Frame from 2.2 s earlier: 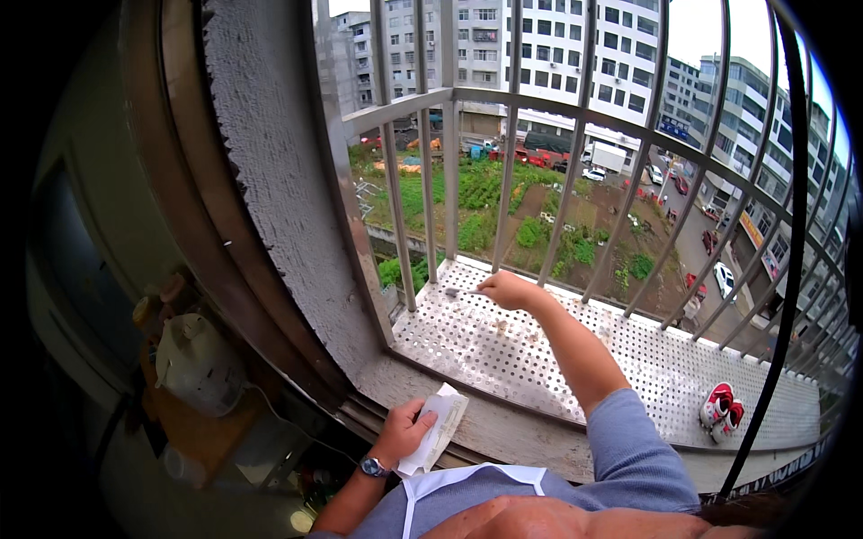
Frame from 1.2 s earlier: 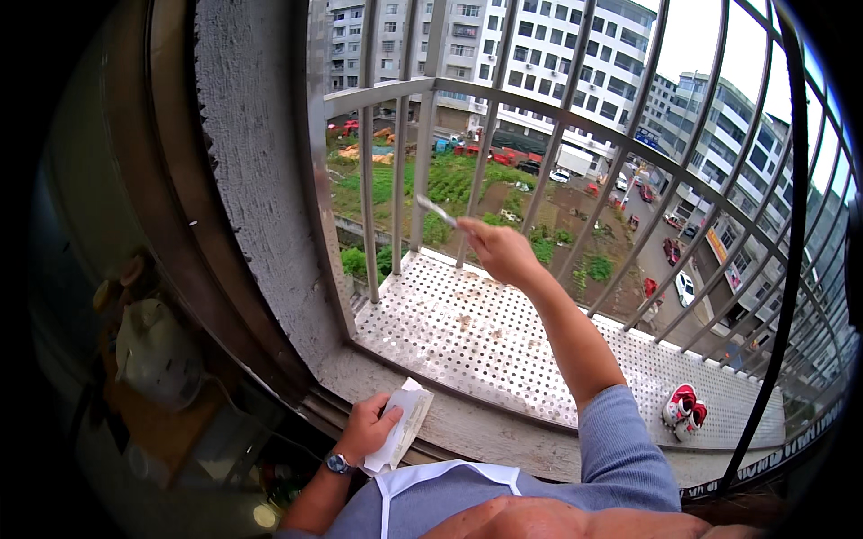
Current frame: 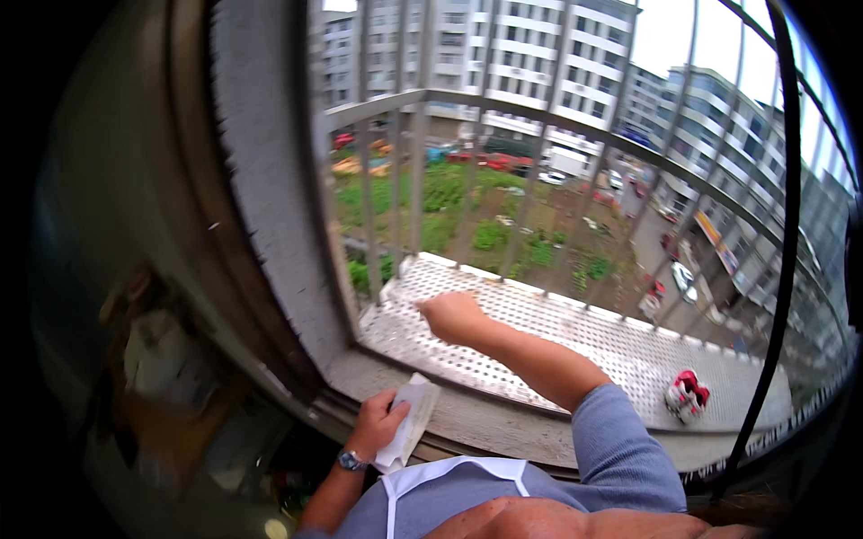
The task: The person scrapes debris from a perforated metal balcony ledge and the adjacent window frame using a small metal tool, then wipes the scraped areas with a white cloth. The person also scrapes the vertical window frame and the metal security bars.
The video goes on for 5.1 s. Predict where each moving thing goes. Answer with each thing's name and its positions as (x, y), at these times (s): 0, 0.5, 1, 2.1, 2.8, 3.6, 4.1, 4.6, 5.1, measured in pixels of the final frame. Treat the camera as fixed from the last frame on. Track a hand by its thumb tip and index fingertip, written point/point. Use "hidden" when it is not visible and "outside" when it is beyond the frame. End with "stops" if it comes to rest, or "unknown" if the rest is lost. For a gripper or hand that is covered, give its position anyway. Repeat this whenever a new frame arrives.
white toothbrush: (410, 305) (588, 236) (657, 257) (746, 239) (732, 265) (729, 332) (722, 295) (697, 342) (569, 413)
folded white paper: (409, 422) (393, 419) (398, 420) (384, 413) (378, 413) (370, 421) (368, 424) (383, 420) (388, 423)
left hand: (406, 403)/(405, 402) (390, 401)/(391, 401) (394, 402)/(393, 404) (374, 393)/(376, 391) (368, 395)/(370, 389) (361, 401)/(363, 396) (356, 402)/(361, 397) (376, 401)/(380, 397) (383, 399)/(388, 393)
right hand: (434, 316)/(417, 306) (600, 266)/(597, 253) (657, 286)/(659, 274) (750, 239)/(743, 241) (736, 277)/(733, 276) (724, 333)/(724, 338) (723, 296)/(721, 294) (700, 349)/(698, 346) (574, 431)/(574, 412)

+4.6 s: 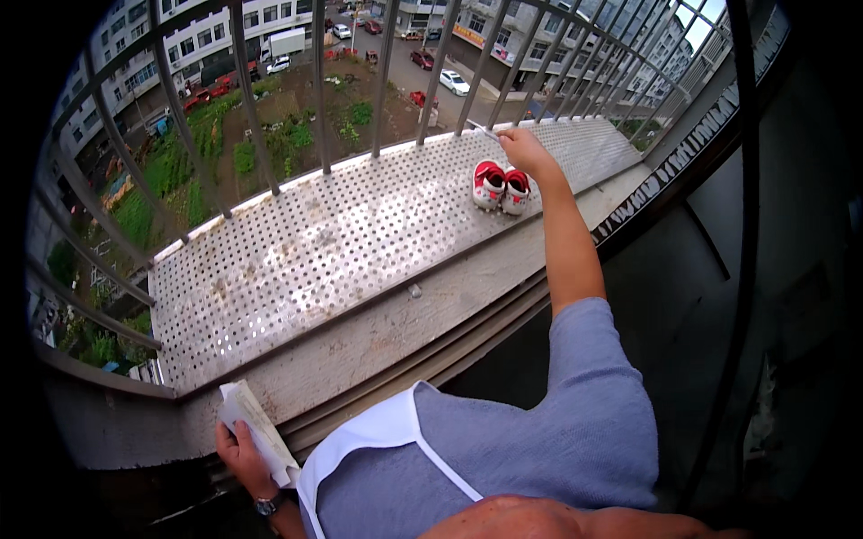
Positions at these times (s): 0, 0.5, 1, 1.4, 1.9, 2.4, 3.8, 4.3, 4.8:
white toothbrush: (489, 135) (386, 292) (471, 283) (412, 359) (403, 365) (395, 370) (497, 264) (489, 275) (285, 355)
folded white paper: (259, 431) (263, 430) (261, 431) (260, 431) (259, 430) (260, 433) (315, 507) (315, 506) (287, 520)
left hand: (238, 423)/(238, 414) (239, 417)/(237, 406) (236, 415)/(238, 408) (235, 412)/(237, 405) (235, 413)/(235, 405) (238, 417)/(237, 408) (298, 514)/(292, 511) (298, 513)/(295, 508) (271, 527)/(266, 520)
right hand: (498, 139)/(494, 137) (406, 307)/(392, 286) (484, 308)/(479, 292) (438, 377)/(426, 357) (437, 383)/(424, 369) (430, 395)/(416, 374) (541, 285)/(536, 267) (522, 294)/(514, 277) (310, 340)/(298, 336)

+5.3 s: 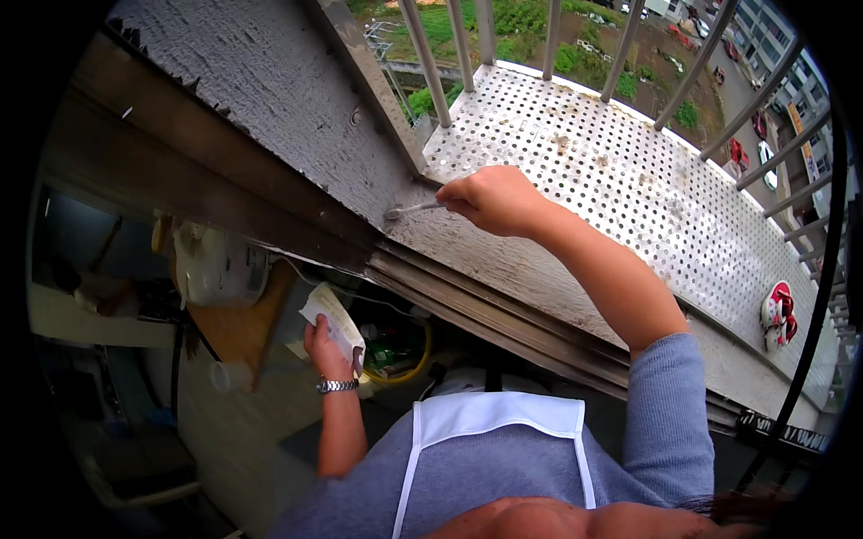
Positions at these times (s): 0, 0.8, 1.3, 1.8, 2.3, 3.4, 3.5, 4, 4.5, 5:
white toothbrush: (421, 208) (461, 208) (256, 29) (370, 202) (380, 178) (428, 243) (433, 213) hidden hidden (213, 32)
folded white paper: (334, 323) (341, 318) (332, 314) (358, 315) (352, 331) (362, 321) (360, 321) (341, 333) (351, 355) (380, 357)
left hand: (320, 315)/(324, 309) (327, 307)/(332, 305) (318, 310)/(322, 304) (341, 306)/(343, 297) (337, 322)/(340, 314) (344, 317)/(344, 308) (344, 317)/(345, 310) (326, 333)/(325, 324) (338, 357)/(335, 349) (366, 361)/(364, 350)
right hand: (451, 210)/(451, 205) (491, 213)/(511, 229) (311, 56)/(291, 39) (410, 224)/(393, 210) (427, 208)/(410, 198) (464, 254)/(447, 249) (472, 222)/(457, 215) unknown

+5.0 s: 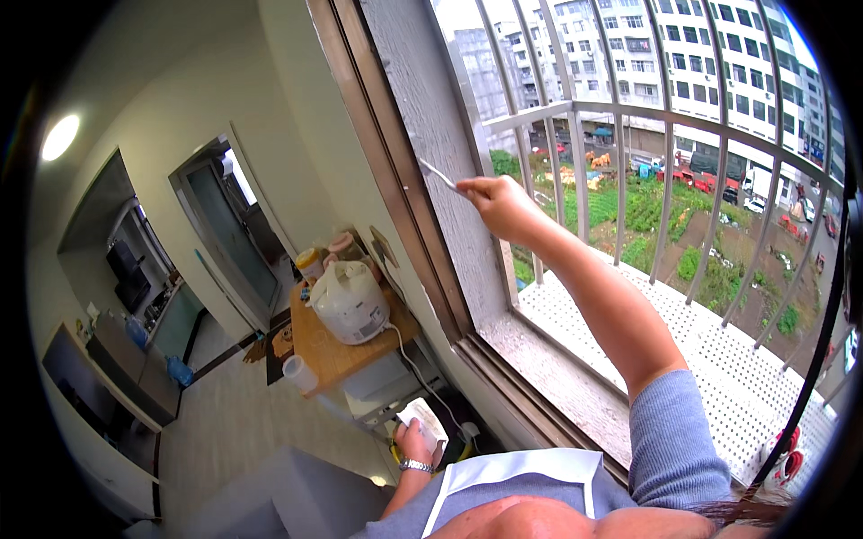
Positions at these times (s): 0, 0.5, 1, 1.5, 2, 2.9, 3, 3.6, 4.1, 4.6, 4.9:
white toothbrush: (445, 178) (432, 82) (466, 175) (423, 130) (410, 70) (472, 101) (459, 82) (473, 23) outside outside (506, 112)
folded white paper: (425, 423) (405, 442) (410, 436) (408, 448) (425, 433) (418, 443) (418, 441) (407, 436) (415, 416) stops
left hand: (413, 419)/(416, 412) (395, 438)/(397, 431) (399, 430)/(402, 425) (397, 443)/(398, 438) (412, 426)/(415, 424) (406, 436)/(408, 432) (406, 435)/(408, 431) (393, 427)/(394, 423) (397, 411)/(397, 408) (399, 402)/(397, 398) (401, 396)/(399, 392)
right hand: (465, 194)/(458, 191) (453, 92)/(445, 90) (485, 183)/(476, 184) (444, 147)/(435, 144) (431, 92)/(425, 92) (493, 108)/(490, 111) (482, 91)/(477, 92) (523, 172)/(526, 174) outside (511, 17)/(496, 12) (528, 106)/(518, 107)

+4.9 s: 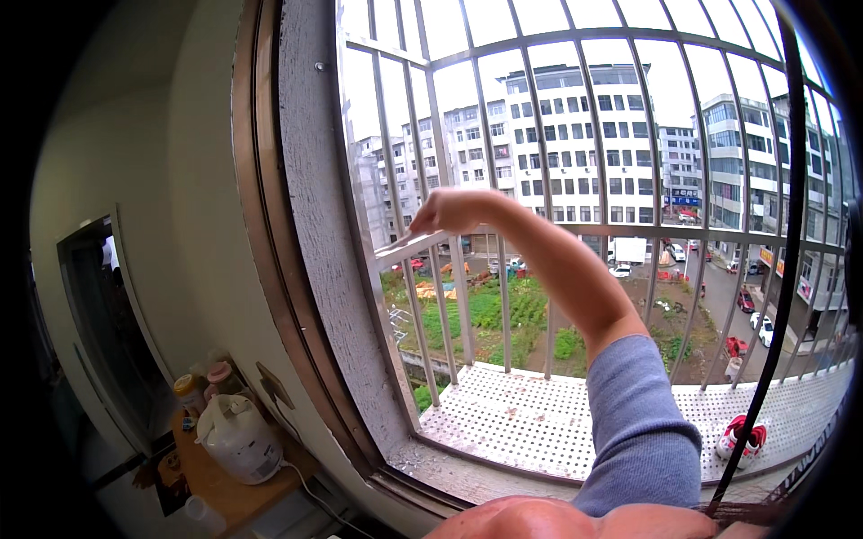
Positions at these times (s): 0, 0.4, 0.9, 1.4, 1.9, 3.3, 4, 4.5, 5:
white toothbrush: (399, 241) (427, 162) (500, 349) (561, 405) (545, 399) (553, 158) (535, 323) (543, 237) (578, 168)
folded white paper: outside outside (338, 530) outside outside (365, 511) (357, 519) (360, 511) (363, 502)
left hand: (323, 534)/(318, 530) outside/(334, 538) (318, 524)/(320, 519) outside/(321, 538) (334, 534)/(335, 533) (348, 509)/(346, 506) (347, 515)/(347, 515) (355, 511)/(354, 506) (352, 501)/(352, 498)
right hand: (422, 235)/(410, 235) (460, 162)/(451, 160) (531, 363)/(515, 369) (581, 422)/(584, 419) (568, 409)/(571, 408) (564, 165)/(565, 167) (550, 296)/(551, 299) (564, 251)/(563, 254) (599, 161)/(598, 161)

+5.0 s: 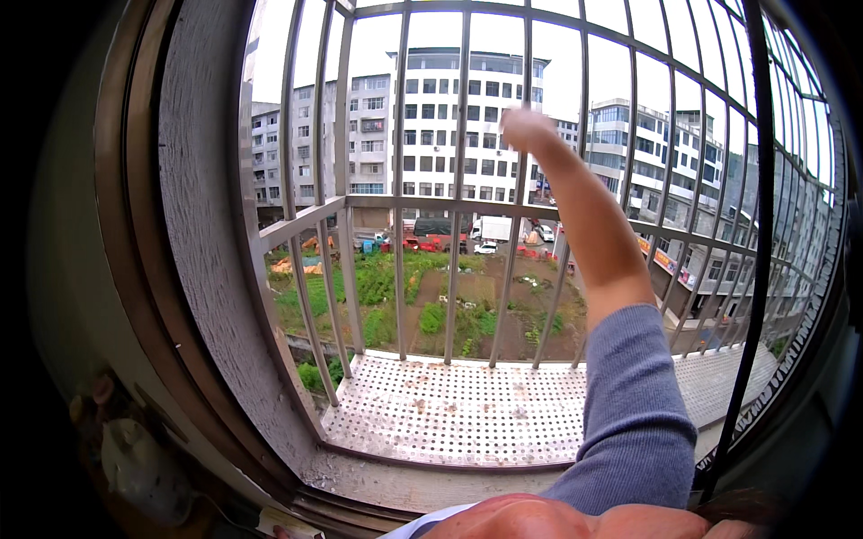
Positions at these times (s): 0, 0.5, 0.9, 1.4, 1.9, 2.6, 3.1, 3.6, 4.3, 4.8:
white toothbrush: (494, 145) (539, 84) hidden hidden hidden (384, 71) (255, 100) (307, 276) outside hidden
folded white paper: (286, 524) (283, 522) hidden hidden hidden outside outside outside outside outside
left hand: (276, 526)/(273, 521) (276, 523)/(275, 518) (277, 532)/(275, 529) (282, 525)/(281, 522) outside outside outside outside outside outside
right hand: (515, 141)/(512, 141) (557, 108)/(548, 98) (581, 172)/(567, 165) (610, 206)/(604, 208) (656, 133)/(654, 131) (441, 86)/(425, 73) (293, 141)/(270, 111) (357, 304)/(336, 286) outside outside

